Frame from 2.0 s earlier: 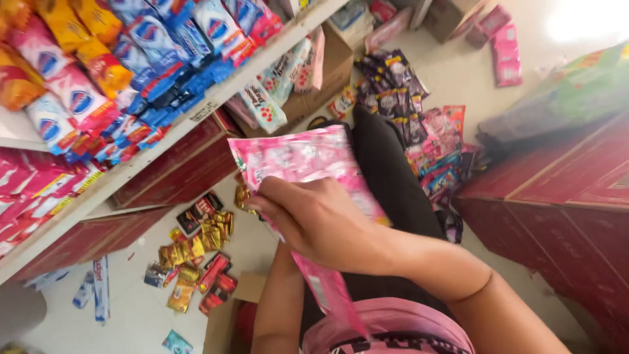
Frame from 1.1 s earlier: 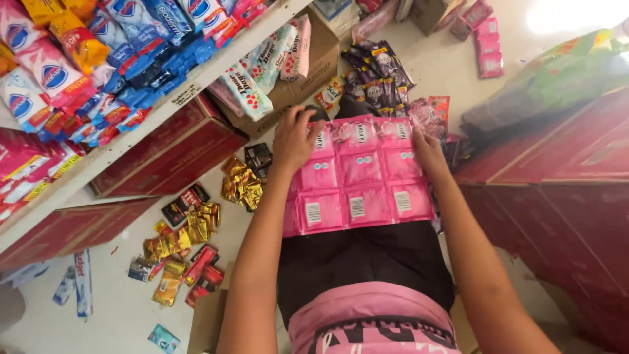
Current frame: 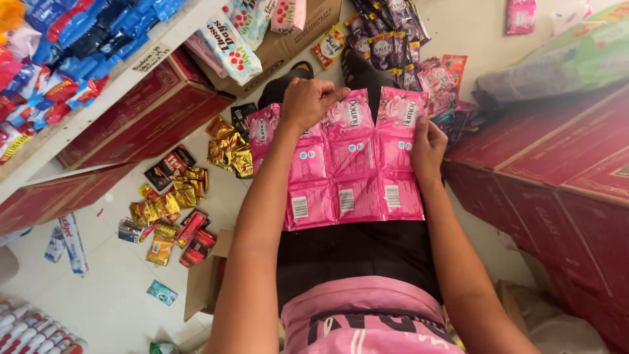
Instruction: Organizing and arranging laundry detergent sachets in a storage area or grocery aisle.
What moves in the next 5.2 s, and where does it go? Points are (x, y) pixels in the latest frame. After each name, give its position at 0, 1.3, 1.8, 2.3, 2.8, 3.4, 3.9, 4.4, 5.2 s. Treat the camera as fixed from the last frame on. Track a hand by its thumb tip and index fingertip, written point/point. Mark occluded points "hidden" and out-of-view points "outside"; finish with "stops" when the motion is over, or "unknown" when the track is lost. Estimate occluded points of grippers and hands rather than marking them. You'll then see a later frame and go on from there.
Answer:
pink Downy sachet sheet: (339, 162) (322, 164) (346, 171) stops
pink Downy three-sachet strip: hidden (461, 184) (480, 100) (464, 36) outside hidden hidden hidden hidden
left hand: (350, 93)/(326, 104) (356, 94)/(335, 103) (437, 90)/(441, 73) (455, 19)/outside outside outside outside outside outside
right hand: (423, 118)/(411, 133) (489, 152)/(486, 163) (516, 74)/(505, 87) (505, 85)/(488, 82) (475, 161)/(475, 154) (542, 70)/(500, 75) outside (505, 117)/(499, 108) (464, 148)/(468, 142)

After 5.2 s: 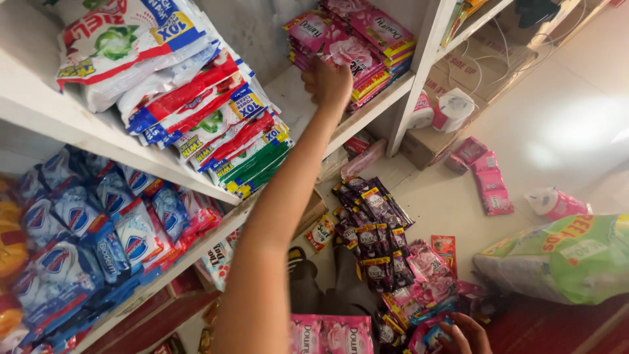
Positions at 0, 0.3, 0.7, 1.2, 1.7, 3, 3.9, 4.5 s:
pink Downy sachet sheet: (329, 336) (329, 336) outside outside outside outside outside outside
pink Downy 3X rose-print pack: (332, 44) (338, 57) hidden hidden hidden hidden hidden hidden
left hand: (345, 63)/(321, 59) (266, 258)/(267, 248) outside outside outside outside outside outside
right hand: (458, 328)/(461, 316) (413, 321)/(409, 317) outside outside outside outside outside/(368, 344) outside

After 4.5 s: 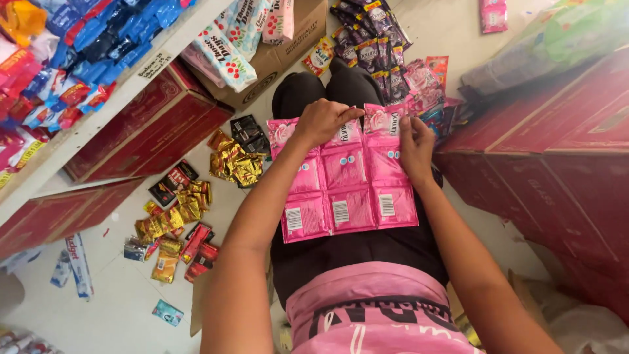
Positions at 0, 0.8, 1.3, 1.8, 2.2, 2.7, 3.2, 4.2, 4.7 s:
pink Downy sachet sheet: (344, 174) (347, 171) (348, 172) (348, 177) (340, 168) (338, 161) (330, 176) (338, 180) (340, 182)
left hand: (362, 113)/(342, 122) (362, 113)/(342, 123) (362, 113)/(345, 122) (360, 111)/(340, 121) (320, 132)/(304, 116) (313, 189)/(301, 167) (309, 113)/(312, 91) (315, 135)/(312, 122) (311, 144)/(307, 144)
right hand: (404, 119)/(399, 132) (411, 121)/(408, 137) (414, 125)/(406, 139) (416, 126)/(412, 138) (387, 219)/(374, 218) (344, 98)/(342, 92) (326, 112)/(323, 111) (321, 139)/(324, 130) (325, 147)/(336, 146)

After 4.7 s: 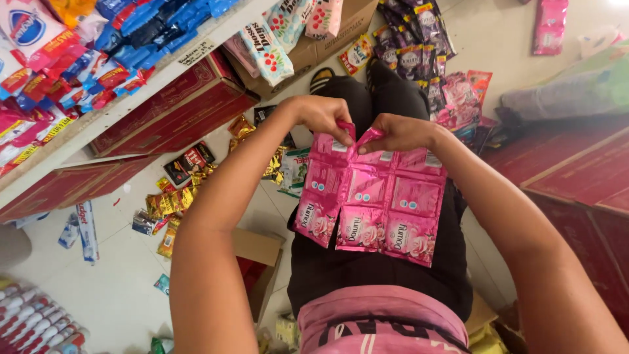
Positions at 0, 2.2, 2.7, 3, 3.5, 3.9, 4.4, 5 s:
pink Downy sachet sheet: (369, 192) (519, 145) (386, 184) (389, 190) (387, 186) (386, 186) (385, 186) (385, 191)
pink Downy three-sachet strip: hidden (386, 199) (330, 191) stops
left hand: (346, 149)/(340, 148) (345, 183)/(352, 142) (347, 149)/(338, 135) (386, 138)/(384, 127) (388, 129)/(381, 130) (387, 130)/(382, 128) (381, 147)/(375, 139) (370, 160)/(377, 145)
right hand: (361, 156)/(370, 155) (530, 132)/(551, 104) (406, 138)/(398, 123) (416, 152)/(404, 132) (401, 131)/(404, 126) (400, 136)/(400, 128) (390, 151)/(402, 144) (398, 170)/(395, 150)

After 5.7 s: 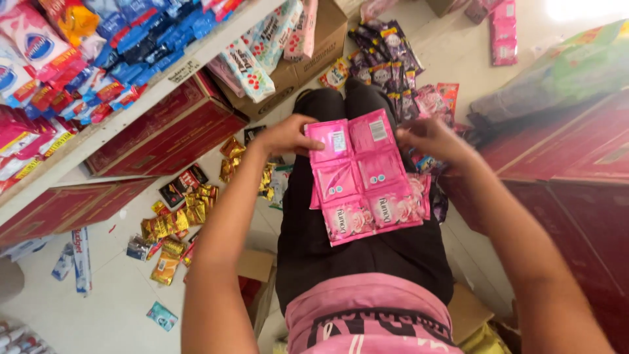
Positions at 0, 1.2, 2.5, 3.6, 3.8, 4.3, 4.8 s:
pink Downy sachet sheet: (362, 177) (355, 147) (369, 125) (408, 123) (390, 169) (376, 191) (382, 198)
pink Downy three-sachet strip: (421, 197) (421, 197) (421, 197) (421, 197) (421, 197) (371, 206) (381, 199)
pink Downy three-sachet strip: hidden hidden (326, 130) (297, 128) (300, 104) (384, 180) (391, 192)
left hand: (323, 155)/(329, 143) (311, 104)/(315, 108) (314, 117)/(308, 122) (268, 90)/(278, 106) (294, 87)/(301, 89) (371, 189)/(365, 151) (374, 205)/(374, 184)
right hand: (397, 139)/(396, 133) (396, 105)/(396, 125) (383, 117)/(393, 127) (418, 93)/(416, 103) (397, 153)/(396, 149) (426, 152)/(411, 169) (428, 191)/(429, 166)

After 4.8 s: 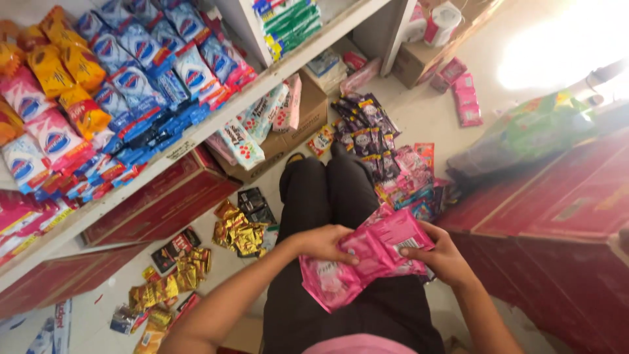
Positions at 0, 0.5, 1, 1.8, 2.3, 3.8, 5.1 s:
pink Downy sachet sheet: (364, 258) (400, 231) (395, 167) outside outside hidden outside
pink Downy three-sachet strip: (364, 258) (399, 233) (394, 170) outside outside hidden hidden
pink Downy three-sachet strip: (371, 251) (395, 241) (389, 187) outside outside hidden hidden
pink sachet strip with barcode: (466, 99) (466, 99) (466, 99) (466, 99) (466, 99) (484, 100) (380, 162)
left hand: (356, 267)/(355, 244) (403, 240)/(394, 211) (386, 201)/(367, 167) outside (316, 3)/outside outside (376, 157)/(383, 148)
right hand: (406, 249)/(406, 223) (431, 226)/(407, 221) (400, 175)/(384, 177) (433, 167)/(422, 167) (432, 164)/(422, 163) (463, 127)/(488, 125) (402, 174)/(409, 151)

